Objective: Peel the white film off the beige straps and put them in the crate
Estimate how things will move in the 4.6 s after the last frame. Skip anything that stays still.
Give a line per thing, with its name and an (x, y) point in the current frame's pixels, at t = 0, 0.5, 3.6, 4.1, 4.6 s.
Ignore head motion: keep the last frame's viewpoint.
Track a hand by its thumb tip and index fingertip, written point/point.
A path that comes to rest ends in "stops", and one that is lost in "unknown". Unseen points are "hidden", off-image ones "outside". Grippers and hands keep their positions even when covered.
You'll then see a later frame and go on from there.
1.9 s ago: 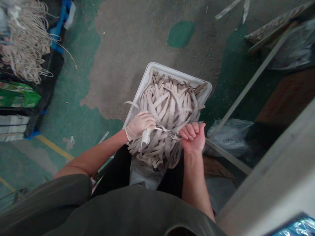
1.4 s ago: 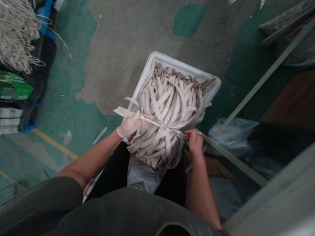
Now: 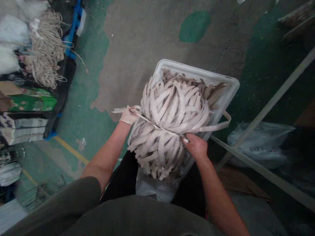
bundle of beige straps: (166, 128) (163, 126) (168, 130) (172, 131) (171, 127)
white film strip: (153, 124) (143, 122) (175, 150) (172, 145) (173, 139)
left hand: (127, 106)/(130, 108) (119, 102)/(120, 108) (173, 141)/(173, 142) (168, 140)/(169, 141) (170, 130)/(174, 128)
right hand: (183, 138)/(189, 144) (167, 122)/(170, 124) (184, 169)/(182, 175) (173, 140)/(169, 137) (175, 135)/(174, 132)

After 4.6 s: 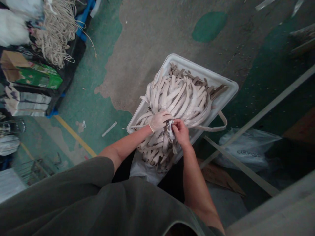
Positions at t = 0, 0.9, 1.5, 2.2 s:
white film strip: (170, 128) (172, 130) (170, 128) (166, 123)
right hand: (173, 125)/(172, 122) (186, 123)/(184, 120) (177, 123)/(175, 121) (180, 121)/(180, 122)

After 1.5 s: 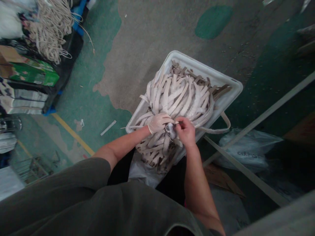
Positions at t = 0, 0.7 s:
white film strip: (171, 129) (166, 124)
left hand: (171, 123)/(174, 123) (164, 121)/(168, 122)

